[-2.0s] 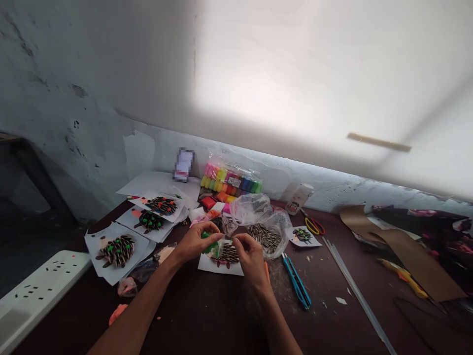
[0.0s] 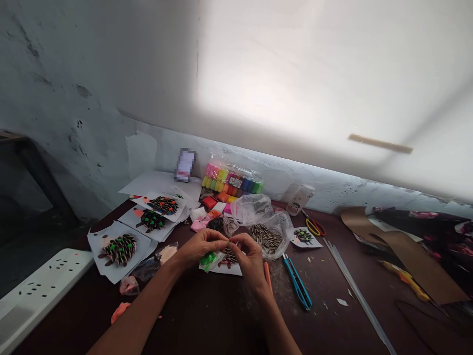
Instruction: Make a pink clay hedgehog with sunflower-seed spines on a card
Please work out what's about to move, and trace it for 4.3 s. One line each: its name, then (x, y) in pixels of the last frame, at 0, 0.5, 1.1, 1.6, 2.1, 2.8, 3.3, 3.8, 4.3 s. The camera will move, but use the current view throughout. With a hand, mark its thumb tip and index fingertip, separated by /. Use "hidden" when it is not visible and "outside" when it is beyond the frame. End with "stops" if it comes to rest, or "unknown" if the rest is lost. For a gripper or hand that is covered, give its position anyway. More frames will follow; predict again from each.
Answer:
small plastic bag of green clay: (209, 260) (210, 260) (209, 261) (210, 261) (204, 254) (203, 247) (202, 257) (199, 260) (200, 260)
left hand: (231, 243)/(230, 247) (230, 240)/(226, 249) (231, 241)/(227, 251) (230, 242)/(228, 249) (225, 233)/(223, 242) (219, 226)/(219, 230) (208, 238)/(214, 237) (202, 242)/(212, 240) (202, 243)/(212, 240)

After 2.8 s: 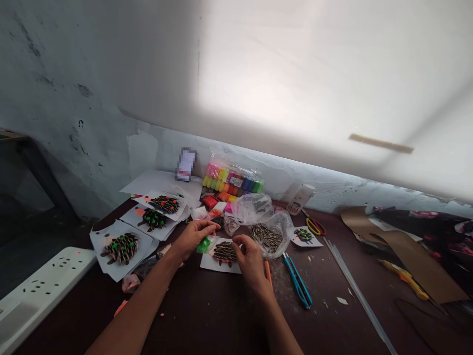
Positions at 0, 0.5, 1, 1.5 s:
small plastic bag of green clay: (204, 246) (203, 256) stops
left hand: (220, 225)/(220, 229) (209, 237)/(215, 236) (203, 241)/(213, 239) (203, 242)/(213, 239)

